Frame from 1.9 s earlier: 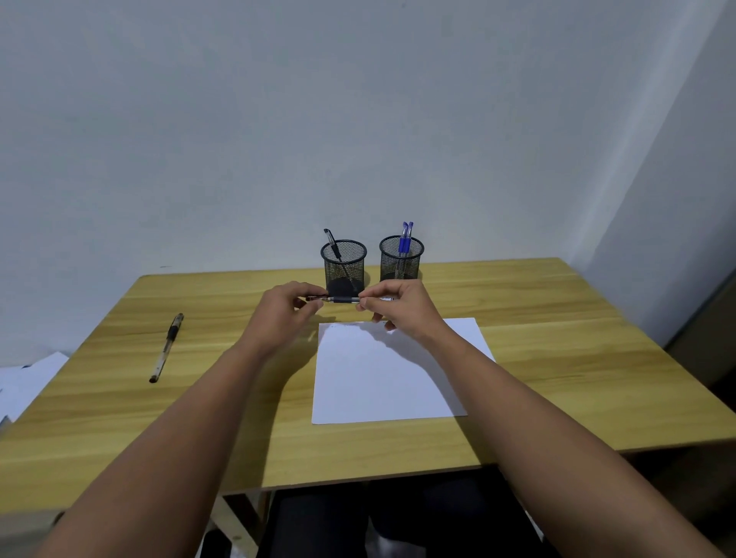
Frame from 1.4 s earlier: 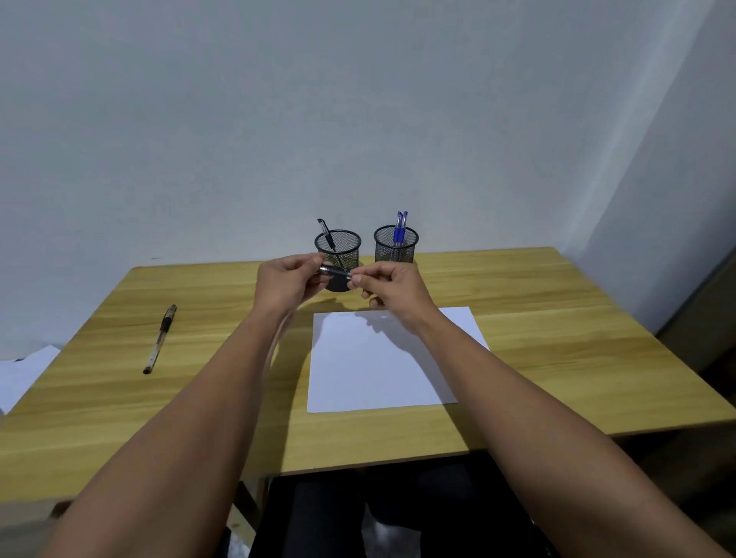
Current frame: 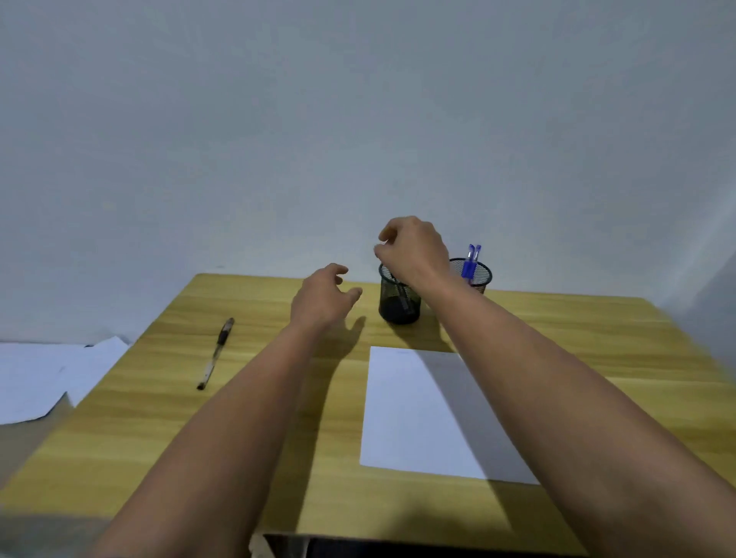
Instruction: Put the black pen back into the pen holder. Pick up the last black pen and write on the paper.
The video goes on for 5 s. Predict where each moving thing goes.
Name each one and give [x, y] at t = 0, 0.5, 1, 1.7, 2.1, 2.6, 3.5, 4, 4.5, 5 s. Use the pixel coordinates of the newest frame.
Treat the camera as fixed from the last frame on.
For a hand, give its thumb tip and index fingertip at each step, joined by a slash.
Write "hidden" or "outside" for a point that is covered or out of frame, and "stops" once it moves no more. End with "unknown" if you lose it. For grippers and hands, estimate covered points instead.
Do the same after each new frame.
black gel pen: [216, 353] [216, 353] [243, 340] [412, 273] [514, 294] [551, 327] [535, 344] [526, 348] [533, 347] [525, 346]
black pen cap: [228, 326] [228, 326] [221, 331] hidden hidden hidden [307, 348] stops
left hand: [360, 287]/[346, 269] [210, 329]/[235, 313] [223, 335]/[229, 332] [380, 296]/[376, 314] [411, 336]/[400, 363] [319, 345]/[311, 332] [396, 377]/[384, 345] [390, 376]/[381, 350] stops
right hand: [383, 248]/[381, 241] [249, 350]/[250, 352] [249, 341]/[257, 343] [404, 269]/[395, 279] [498, 293]/[491, 297] [528, 318]/[520, 324] [500, 330]/[505, 352] [488, 338]/[503, 362] [497, 337]/[507, 359] [494, 344]/[505, 364]

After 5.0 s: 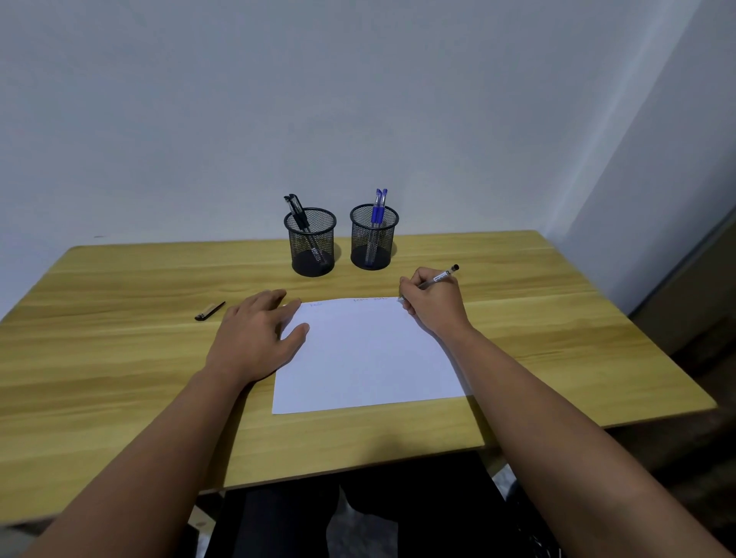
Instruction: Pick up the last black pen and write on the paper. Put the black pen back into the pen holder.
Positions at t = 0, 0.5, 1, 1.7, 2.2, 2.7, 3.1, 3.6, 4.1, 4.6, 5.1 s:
black gel pen: [430, 282] [431, 283] [433, 282] [434, 282] [437, 279] [448, 268] [388, 242] [306, 286] [306, 291] [320, 263] [324, 173]
black pen cap: [209, 311] [209, 311] [209, 311] [209, 311] [209, 311] [209, 311] [216, 305] [225, 298] [265, 289] [293, 251] [319, 139]
left hand: [302, 328]/[297, 306] [302, 328]/[298, 306] [302, 327]/[298, 306] [302, 327]/[297, 305] [302, 328]/[298, 307] [302, 328]/[297, 304] [223, 295]/[217, 279] [230, 301]/[237, 293] [258, 288]/[272, 280] [284, 242]/[290, 239] [328, 243]/[273, 209]
right hand: [403, 284]/[414, 301] [405, 282]/[413, 301] [409, 282]/[419, 301] [412, 283]/[423, 300] [417, 279]/[429, 300] [420, 257]/[428, 274] [377, 228]/[368, 238] [306, 293]/[305, 286] [310, 293]/[308, 287] [321, 278]/[321, 272] [319, 182]/[325, 182]

